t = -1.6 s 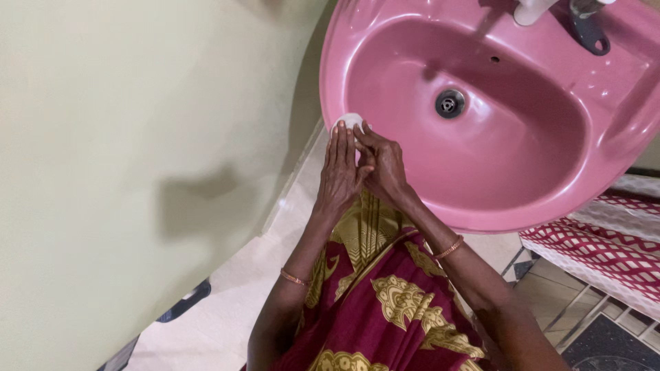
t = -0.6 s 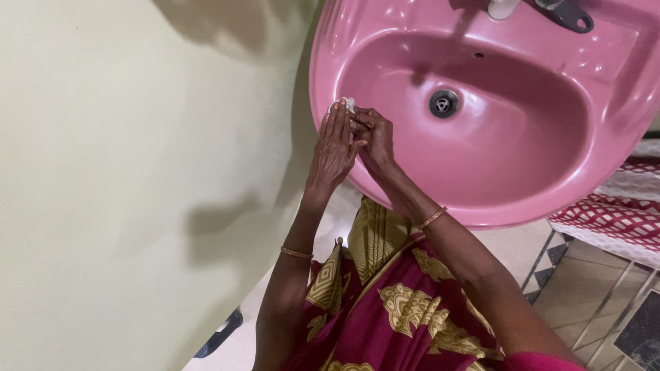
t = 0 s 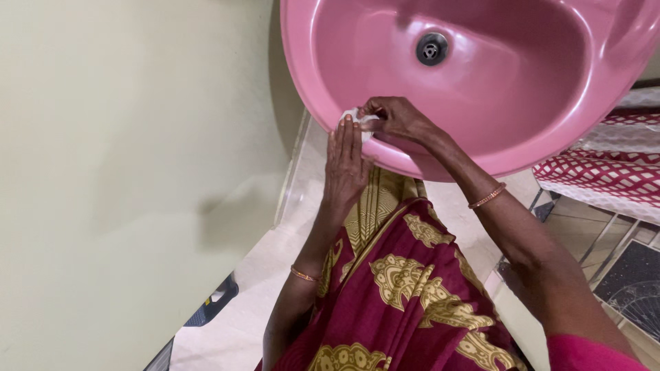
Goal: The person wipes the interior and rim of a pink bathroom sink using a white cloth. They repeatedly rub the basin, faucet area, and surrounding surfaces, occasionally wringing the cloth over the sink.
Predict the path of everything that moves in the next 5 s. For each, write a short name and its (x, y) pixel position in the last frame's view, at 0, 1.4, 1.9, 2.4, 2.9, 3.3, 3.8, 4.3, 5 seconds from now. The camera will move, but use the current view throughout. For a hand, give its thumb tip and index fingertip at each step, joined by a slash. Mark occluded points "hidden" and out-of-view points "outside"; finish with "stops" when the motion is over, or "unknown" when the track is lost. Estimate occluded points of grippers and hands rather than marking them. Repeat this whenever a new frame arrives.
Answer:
white cloth: (357, 122) (440, 148) (490, 158) (560, 160) outside outside outside outside outside
left hand: (373, 153)/(357, 123) (409, 177)/(425, 154) (457, 190)/(476, 167) (522, 190)/(550, 166) (601, 124)/(651, 99) (618, 135)/outside outside outside outside
right hand: (365, 125)/(363, 115) (421, 174)/(433, 146) (466, 188)/(476, 163) (534, 177)/(565, 157) (653, 117)/outside outside outside outside outside

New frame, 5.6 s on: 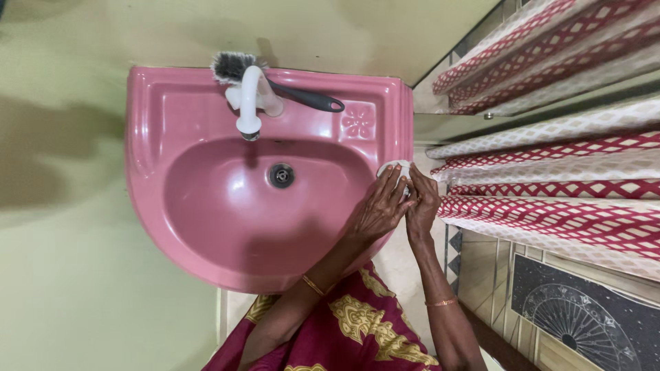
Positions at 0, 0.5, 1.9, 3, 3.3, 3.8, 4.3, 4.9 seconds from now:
white cloth: (397, 171) (329, 119) (287, 131) (173, 133) (161, 114) (162, 128) (150, 130) (138, 138)
left hand: (412, 204)/(403, 176) (342, 146)/(334, 122) (287, 158)/(276, 134) (185, 163)/(175, 139) (169, 133)/(161, 115) (185, 153)/(167, 136) (165, 154)/(148, 137) (146, 162)/(129, 147)
right hand: (409, 181)/(411, 167) (337, 138)/(341, 117) (282, 145)/(284, 125) (194, 155)/(182, 132) (185, 126)/(179, 105) (168, 153)/(167, 134) (160, 156)/(155, 140) (142, 162)/(128, 146)

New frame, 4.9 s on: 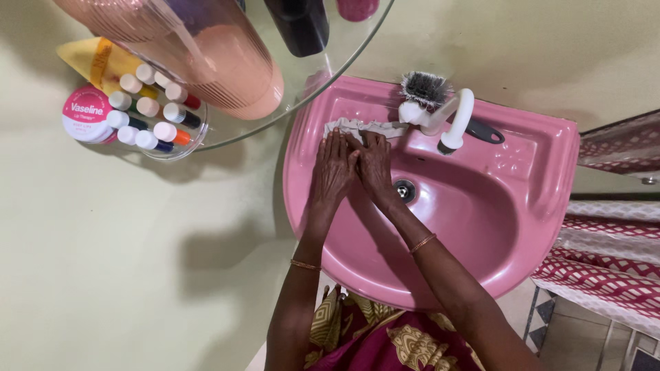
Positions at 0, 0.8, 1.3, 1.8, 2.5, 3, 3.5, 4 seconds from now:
white cloth: (357, 129) (354, 130) (361, 134) (340, 119) (328, 127) (318, 96) (301, 122) (297, 144)
left hand: (354, 151)/(342, 134) (343, 159)/(345, 134) (340, 161)/(350, 137) (322, 149)/(325, 125) (310, 149)/(310, 127) (311, 104)/(308, 87) (285, 131)/(288, 118) (280, 172)/(284, 145)
right hand: (353, 150)/(348, 133) (358, 155)/(357, 133) (361, 157)/(367, 139) (336, 142)/(334, 121) (326, 143)/(319, 127) (313, 115)/(313, 103) (306, 126)/(300, 119) (295, 159)/(288, 145)

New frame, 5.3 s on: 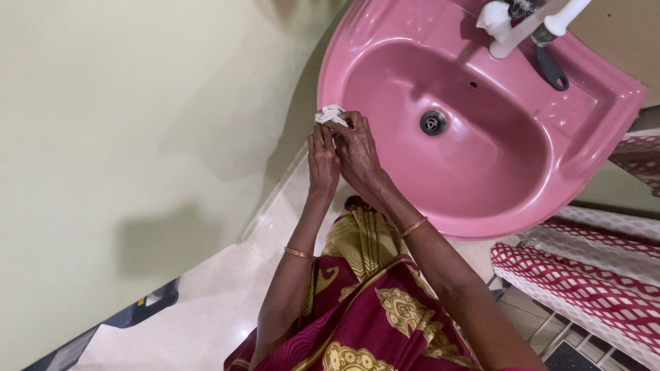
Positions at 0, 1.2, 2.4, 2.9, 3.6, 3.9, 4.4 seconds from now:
white cloth: (330, 116) (395, 194) (550, 244) (516, 254) (449, 209) (449, 199) (473, 160)
left hand: (329, 149)/(323, 125) (384, 222)/(389, 203) (512, 245)/(540, 235) (479, 250)/(503, 246) (431, 210)/(435, 208) (424, 200)/(432, 199) (437, 175)/(444, 165)
right hand: (338, 138)/(328, 123) (405, 219)/(398, 204) (539, 261)/(551, 250) (505, 272)/(511, 260) (461, 219)/(451, 211) (446, 210)/(445, 202) (465, 178)/(464, 164)

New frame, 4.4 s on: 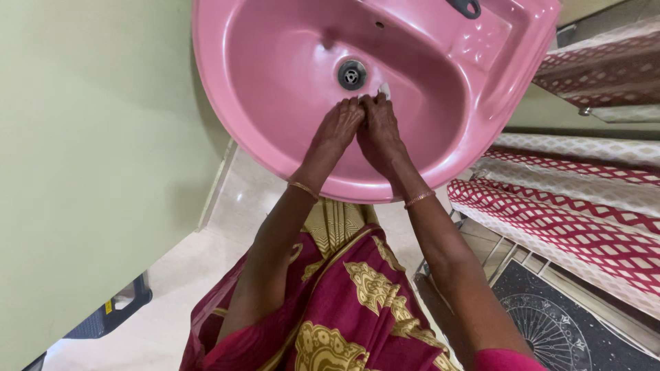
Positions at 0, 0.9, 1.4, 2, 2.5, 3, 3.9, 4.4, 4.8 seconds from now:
white cloth: (377, 95) (338, 128) (347, 124) (318, 60) (314, 88) (310, 33) (298, 100) (331, 110) (349, 100)
left hand: (352, 118)/(357, 105) (327, 130)/(333, 114) (337, 145)/(338, 124) (315, 87)/(318, 65) (301, 116)/(304, 92) (305, 62)/(313, 30) (297, 121)/(296, 109) (326, 125)/(324, 116) (343, 130)/(343, 104)
right hand: (364, 118)/(360, 102) (344, 141)/(343, 130) (349, 137)/(346, 130) (314, 98)/(308, 66) (333, 129)/(321, 91) (308, 73)/(308, 39) (318, 136)/(295, 109) (343, 132)/(329, 108) (358, 128)/(353, 101)

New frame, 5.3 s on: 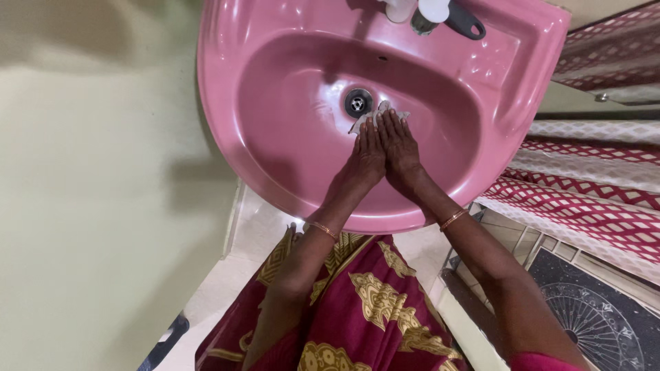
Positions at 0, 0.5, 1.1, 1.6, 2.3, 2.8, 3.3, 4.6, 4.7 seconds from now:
white cloth: (378, 116) (426, 133) (415, 196) (398, 198) (368, 200) (317, 188) (283, 171) (276, 164) (284, 172)
left hand: (375, 152)/(376, 124) (416, 160)/(423, 139) (395, 209)/(415, 200) (406, 212)/(397, 202) (380, 228)/(364, 201) (327, 201)/(316, 182) (291, 194)/(283, 166) (292, 185)/(276, 159) (303, 194)/(284, 169)
right hand: (385, 154)/(376, 119) (418, 174)/(428, 136) (422, 218)/(417, 198) (407, 208)/(405, 197) (371, 224)/(374, 204) (334, 201)/(328, 185) (300, 191)/(297, 167) (292, 186)/(290, 156) (303, 192)/(299, 165)

